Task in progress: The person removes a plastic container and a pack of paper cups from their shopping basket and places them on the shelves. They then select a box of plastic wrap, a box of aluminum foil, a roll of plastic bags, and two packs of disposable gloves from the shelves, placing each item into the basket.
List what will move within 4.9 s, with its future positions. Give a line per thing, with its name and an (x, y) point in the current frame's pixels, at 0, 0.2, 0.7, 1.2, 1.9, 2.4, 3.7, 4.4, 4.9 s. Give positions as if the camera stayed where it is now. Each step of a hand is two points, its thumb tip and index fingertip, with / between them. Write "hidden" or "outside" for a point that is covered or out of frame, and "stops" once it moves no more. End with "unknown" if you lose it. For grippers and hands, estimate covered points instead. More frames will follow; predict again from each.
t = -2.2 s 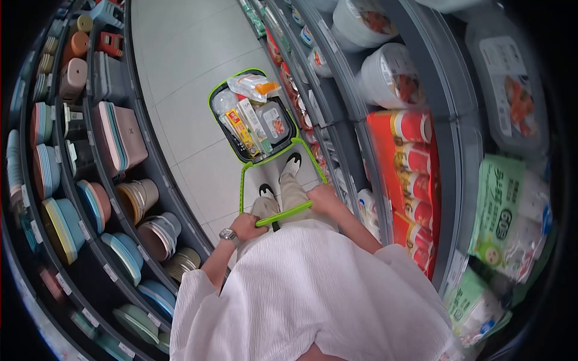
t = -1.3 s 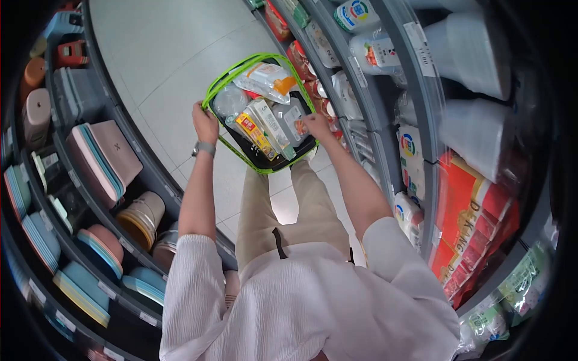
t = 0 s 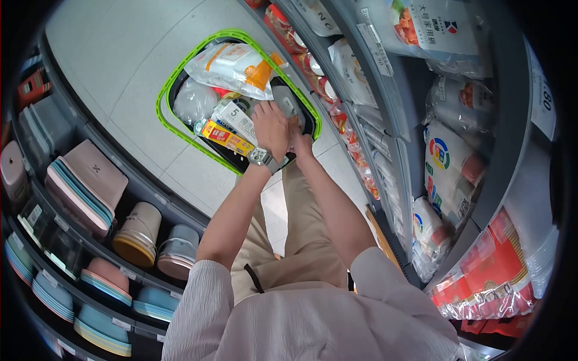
clear plastic container with label: (285, 106) (286, 113) (301, 187) (263, 286) outside hidden hidden hidden hidden
left hand: (283, 119)/(272, 107) (292, 126)/(285, 107) (304, 226)/(285, 202) (215, 304)/(188, 278) unknown
right hand: (294, 120)/(290, 134) (304, 127)/(303, 138) (321, 207)/(313, 204) (317, 312)/(350, 300) outside unknown

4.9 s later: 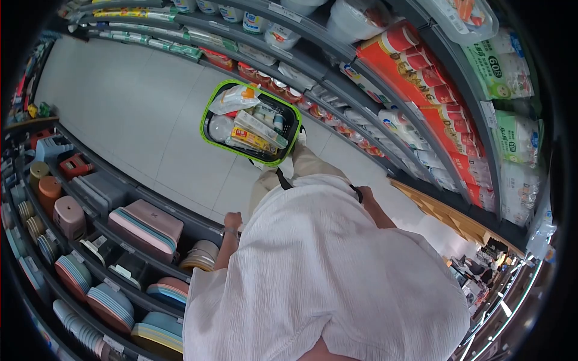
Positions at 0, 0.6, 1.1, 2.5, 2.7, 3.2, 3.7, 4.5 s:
left hand: (240, 214)/(238, 220) (244, 202)/(246, 207) (266, 205)/(264, 207) (258, 207)/(254, 210) (249, 205)/(247, 208) (231, 196)/(233, 199) (237, 182)/(238, 188) (235, 178)/(237, 182)
right hand: (352, 192)/(355, 193) (356, 179)/(354, 181) (359, 174)/(357, 177) (345, 172)/(344, 175) (329, 165)/(328, 168) (293, 170)/(293, 174) (289, 167)/(291, 169) (274, 147)/(275, 154)

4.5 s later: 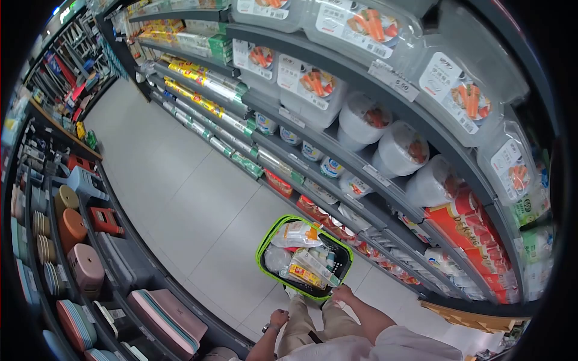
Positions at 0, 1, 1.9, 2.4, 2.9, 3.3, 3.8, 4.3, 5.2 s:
pack of paper cups: (322, 254) (322, 254) (322, 254) (322, 254) (322, 254) (322, 254) (322, 254) (322, 254) (313, 261)
green and white plastic wrap box: (316, 267) (316, 267) (336, 272) (323, 265) (313, 256) (313, 257) (320, 271) (323, 275) (339, 252)
white and green narrow wrap box: (306, 268) (306, 268) (306, 268) (306, 268) (306, 268) (305, 266) (311, 281) (314, 290) (344, 264)
left hand: (287, 311)/(287, 313) (291, 290)/(292, 291) (296, 289)/(296, 290) (296, 289)/(296, 290) (293, 277)/(291, 274) (305, 252)/(295, 250) (324, 274)/(310, 258) (327, 281)/(313, 263) (302, 269)/(292, 261)
right hand: (332, 289)/(332, 295) (326, 278)/(330, 273) (335, 272)/(339, 262) (325, 271)/(331, 263) (313, 268)/(323, 252) (313, 269)/(322, 252) (325, 278)/(330, 257) (323, 286)/(323, 266) (337, 255)/(346, 252)

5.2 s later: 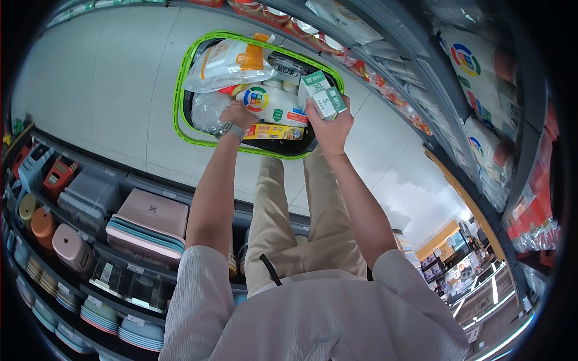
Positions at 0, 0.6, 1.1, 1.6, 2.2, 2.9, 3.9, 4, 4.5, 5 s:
pack of paper cups: (274, 99) (278, 99) (278, 101) (283, 98) (288, 91) (300, 106) (244, 211) (242, 210) (246, 208) (275, 250)
green and white plastic wrap box: (315, 92) (322, 93) (327, 90) (324, 74) (330, 72) (336, 78) (270, 88) (268, 93) (279, 80) (287, 80)
white and green narrow wrap box: (329, 105) (334, 106) (339, 100) (335, 80) (342, 73) (353, 83) (271, 98) (268, 103) (272, 98) (286, 98)
yellow foil box: (274, 132) (274, 132) (274, 132) (274, 132) (256, 122) (275, 105) (288, 124) stops
left hand: (255, 119)/(237, 107) (264, 119)/(239, 111) (266, 114)/(243, 112) (282, 110)/(260, 111) (316, 109)/(286, 106) (320, 137)/(286, 121) (268, 254)/(236, 242) (266, 252)/(234, 241) (270, 247)/(239, 237) (284, 279)/(258, 266)
right hand: (310, 102)/(328, 95) (315, 102)/(334, 95) (323, 96)/(341, 93) (318, 80)/(338, 76) (322, 73)/(341, 69) (330, 83)/(349, 78) (271, 101)/(278, 84) (270, 105)/(273, 88) (268, 117)/(276, 85) (326, 159)/(314, 167)

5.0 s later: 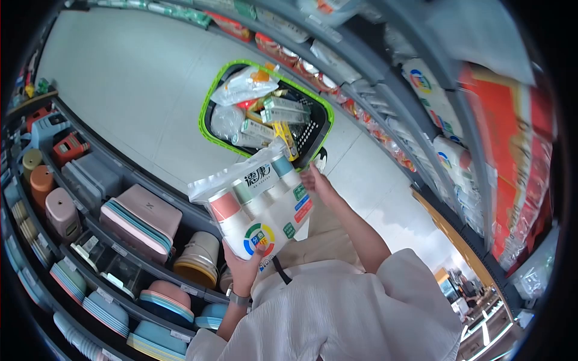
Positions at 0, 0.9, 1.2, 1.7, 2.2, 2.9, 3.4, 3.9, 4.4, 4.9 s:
pack of paper cups: (257, 206) (362, 246) (365, 251) (394, 265) (390, 274) (358, 234) (407, 147) (406, 119) (413, 121) (408, 113)
left hand: (261, 245)/(240, 231) (334, 301)/(332, 279) (341, 302)/(333, 278) (336, 338)/(342, 316) (320, 349)/(322, 325) (324, 290)/(317, 268) (390, 175)/(386, 145) (397, 114)/(400, 85) (413, 106)/(418, 76) (406, 92)/(409, 81)
right hand: (309, 164)/(300, 174) (413, 263)/(397, 254) (413, 280)/(399, 267) (407, 321)/(421, 303) (401, 332)/(414, 314) (389, 281)/(388, 263) (429, 202)/(430, 188) (432, 158)/(440, 151) (447, 154)/(455, 146) (437, 141)/(452, 140)

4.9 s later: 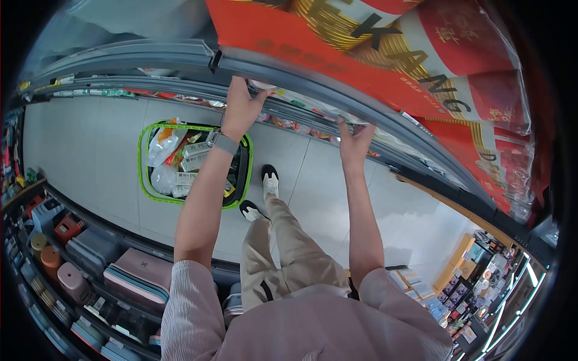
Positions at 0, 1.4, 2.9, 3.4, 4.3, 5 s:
pack of paper cups: (303, 104) (317, 93) stops
left hand: (265, 88)/(259, 75) (262, 97)/(246, 74) (209, 229)/(209, 226) (176, 205)/(171, 197) (171, 204)/(167, 196) (172, 185)/(173, 169)
right hand: (339, 119)/(363, 107) (331, 128)/(346, 115) (259, 207)/(260, 207) (232, 220)/(234, 221) (238, 221)/(239, 224) (245, 222)/(247, 225)

